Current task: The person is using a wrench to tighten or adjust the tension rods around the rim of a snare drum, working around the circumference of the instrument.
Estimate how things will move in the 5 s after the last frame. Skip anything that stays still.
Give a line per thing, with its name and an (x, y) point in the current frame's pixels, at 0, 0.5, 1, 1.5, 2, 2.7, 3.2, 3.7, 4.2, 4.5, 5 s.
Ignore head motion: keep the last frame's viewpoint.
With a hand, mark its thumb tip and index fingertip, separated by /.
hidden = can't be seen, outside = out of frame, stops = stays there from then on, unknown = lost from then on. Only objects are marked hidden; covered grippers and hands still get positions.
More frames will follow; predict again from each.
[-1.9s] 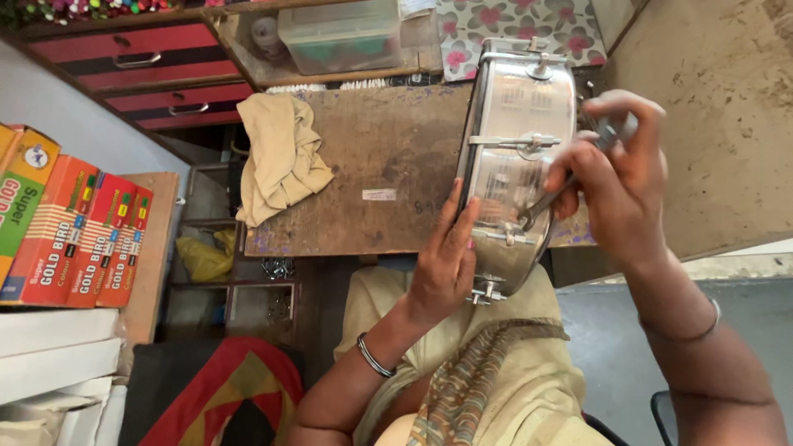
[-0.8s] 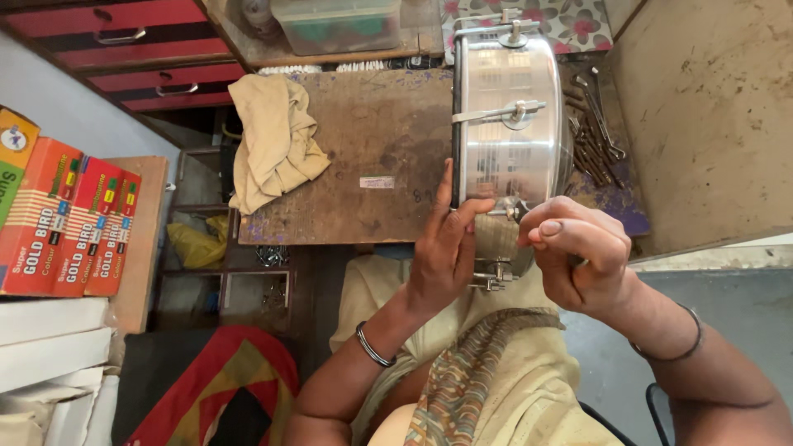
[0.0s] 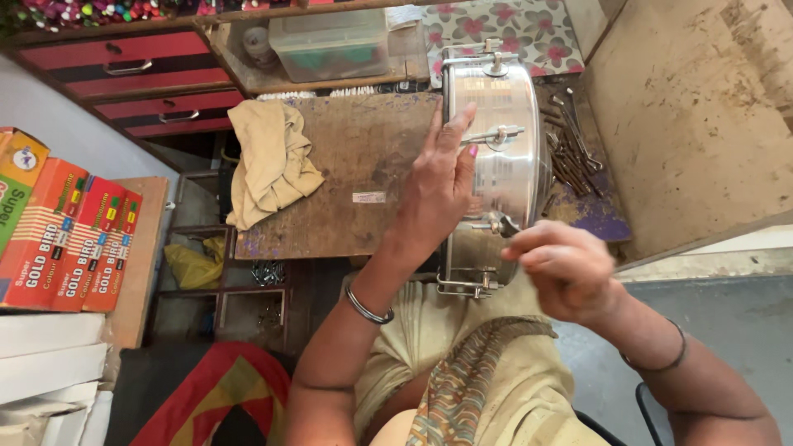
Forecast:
chrome snare drum: (493, 171) (480, 182) (476, 180) (481, 187) (480, 190) (478, 188) (490, 196) (495, 195) (499, 196) (506, 206) (505, 201)
steel open-end wrench: (527, 239) (576, 217) (589, 216) (533, 205) (581, 205) (600, 195) (550, 151) (567, 231) (571, 230) (564, 181) (605, 237)
left hand: (472, 145)/(470, 102) (450, 194)/(420, 161) (446, 193)/(427, 180) (446, 213)/(424, 196) (450, 228)/(429, 205) (456, 240)/(450, 193) (469, 251)/(464, 203) (469, 249)/(463, 202) (470, 253)/(466, 207) (480, 261)/(477, 220) (472, 252)/(472, 211)
right hand: (526, 255)/(532, 257) (586, 234)/(621, 215) (593, 224)/(637, 208) (532, 187)/(559, 176) (590, 188)/(624, 169) (605, 171)/(644, 143) (548, 118)/(548, 80) (556, 233)/(561, 235) (562, 247)/(596, 227) (563, 154)/(580, 115) (607, 231)/(652, 198)

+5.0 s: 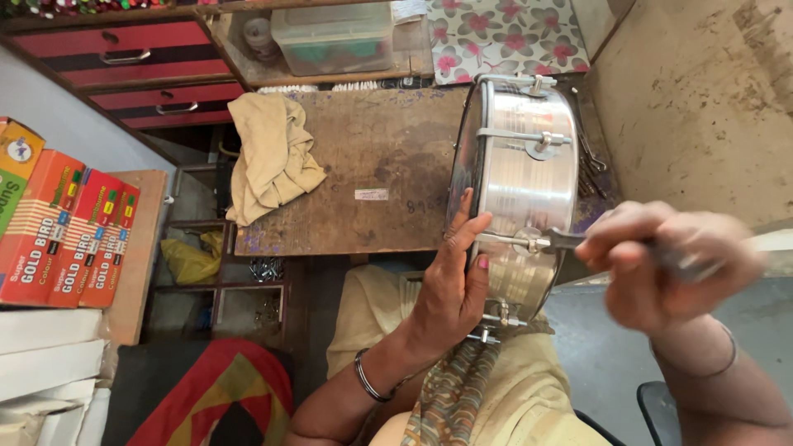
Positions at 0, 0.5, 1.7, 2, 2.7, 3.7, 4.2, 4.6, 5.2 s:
steel open-end wrench: (626, 248) (570, 181) (585, 258) (577, 267) (587, 267) (584, 187) (588, 263) (587, 267) (642, 195)
right hand: (627, 241)/(677, 208) (576, 153)/(575, 114) (593, 249)/(601, 245) (555, 277)/(554, 286) (565, 266)/(597, 247) (589, 158)/(600, 121) (576, 280)/(621, 269) (566, 281)/(576, 287) (616, 171)/(645, 129)

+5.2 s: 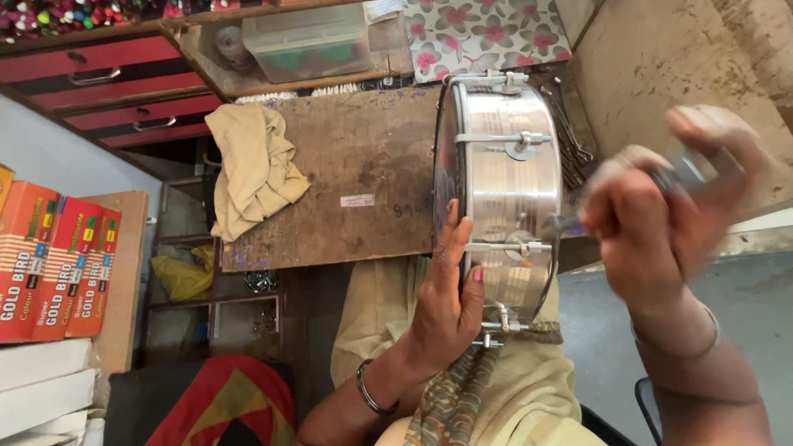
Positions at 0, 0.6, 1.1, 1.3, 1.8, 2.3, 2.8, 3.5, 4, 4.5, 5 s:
steel open-end wrench: (632, 198) (576, 200) (584, 268) (596, 253) (610, 179) (586, 219) (591, 271) (603, 181) (588, 228) (619, 258) (592, 207)
right hand: (604, 174)/(631, 130) (569, 176)/(585, 129) (605, 305)/(660, 286) (567, 269)/(592, 261) (612, 154)/(641, 106) (589, 192)/(609, 163) (570, 257)/(579, 249) (593, 160)/(612, 107) (590, 216)/(617, 171) (629, 234)/(697, 176) (593, 191)/(613, 147)

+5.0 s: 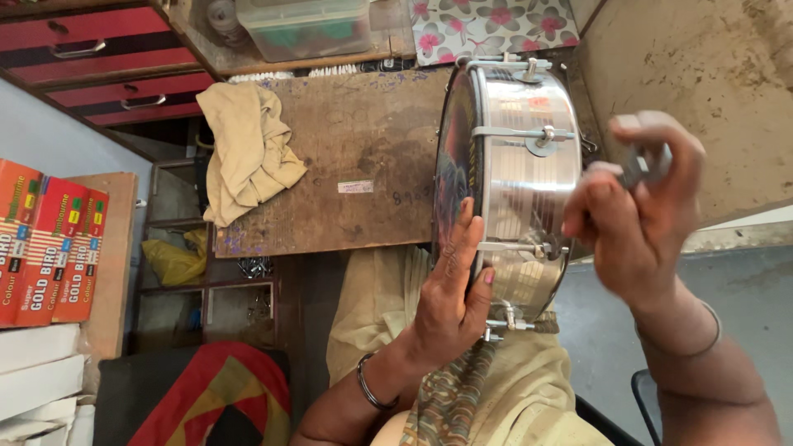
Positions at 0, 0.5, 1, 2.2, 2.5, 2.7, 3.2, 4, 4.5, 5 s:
chrome snare drum: (511, 196) (502, 191) (507, 195) (491, 183) (490, 188) (488, 194) (488, 221) (486, 225) (467, 190) (479, 171)
steel open-end wrench: (605, 198) (600, 267) (618, 196) (595, 235) (597, 202) (615, 184) (685, 195) hidden hidden (543, 195)
left hand: (486, 271)/(475, 218) (474, 257)/(457, 206) (488, 264)/(473, 212) (473, 251)/(452, 201) (471, 250)/(448, 199) (466, 249)/(438, 196) (455, 203)/(438, 141) (449, 227)/(404, 165) (433, 231)/(390, 175) (440, 200)/(411, 163)
right hand: (608, 182)/(630, 136) (600, 270)/(612, 253) (618, 179)/(650, 133) (590, 228)/(639, 212) (592, 191)/(634, 163) (615, 176)/(657, 139) (734, 170)/(742, 134) (481, 254)/(461, 254) (489, 205)/(472, 207) (542, 201)/(540, 211)

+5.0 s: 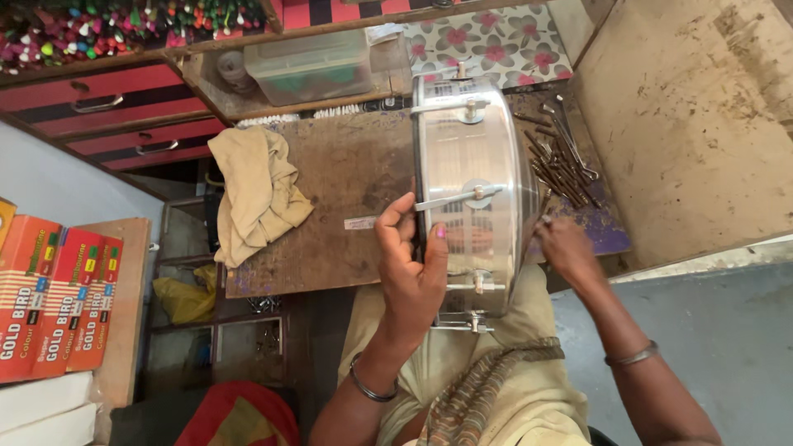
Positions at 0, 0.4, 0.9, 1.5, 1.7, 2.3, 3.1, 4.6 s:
steel open-end wrench: (541, 216) (633, 195) (591, 233) (521, 241) (547, 165) (532, 246) (518, 249) (529, 212)
left hand: (438, 229)/(409, 195) (439, 244)/(415, 228) (439, 247)/(417, 216) (443, 250)/(414, 210) stops
right hand: (541, 221)/(539, 231) (659, 159)/(657, 154) (618, 235)/(662, 211) (514, 254)/(506, 266) (550, 123)/(560, 101) (546, 250)/(542, 250) (539, 255)/(540, 255) (522, 187)/(533, 180)

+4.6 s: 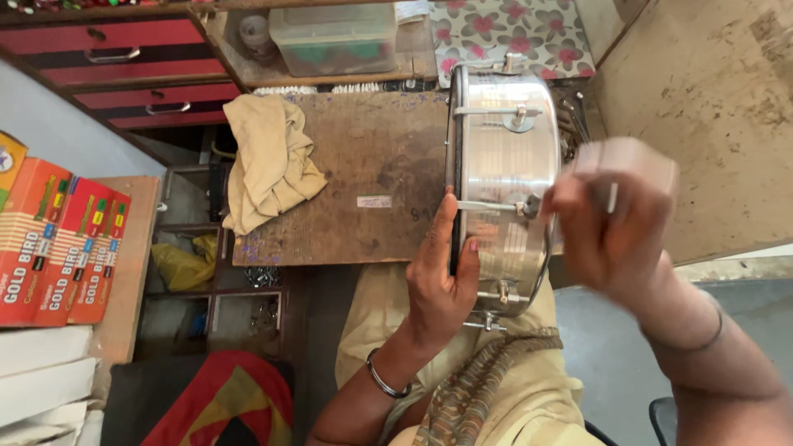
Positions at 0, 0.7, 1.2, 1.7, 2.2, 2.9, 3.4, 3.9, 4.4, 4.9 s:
steel open-end wrench: (572, 201) (571, 170) (571, 226) (596, 137) (546, 142) (547, 139) (550, 222) (547, 224) (567, 132) (587, 174)
right hand: (565, 175)/(582, 167) (576, 135)/(589, 110) (582, 218)/(609, 198) (599, 100)/(612, 67) (541, 100)/(532, 74) (546, 100)/(547, 63) (521, 221)/(540, 192) (544, 234)/(548, 225) (571, 87)/(574, 54) (583, 160)/(606, 118)

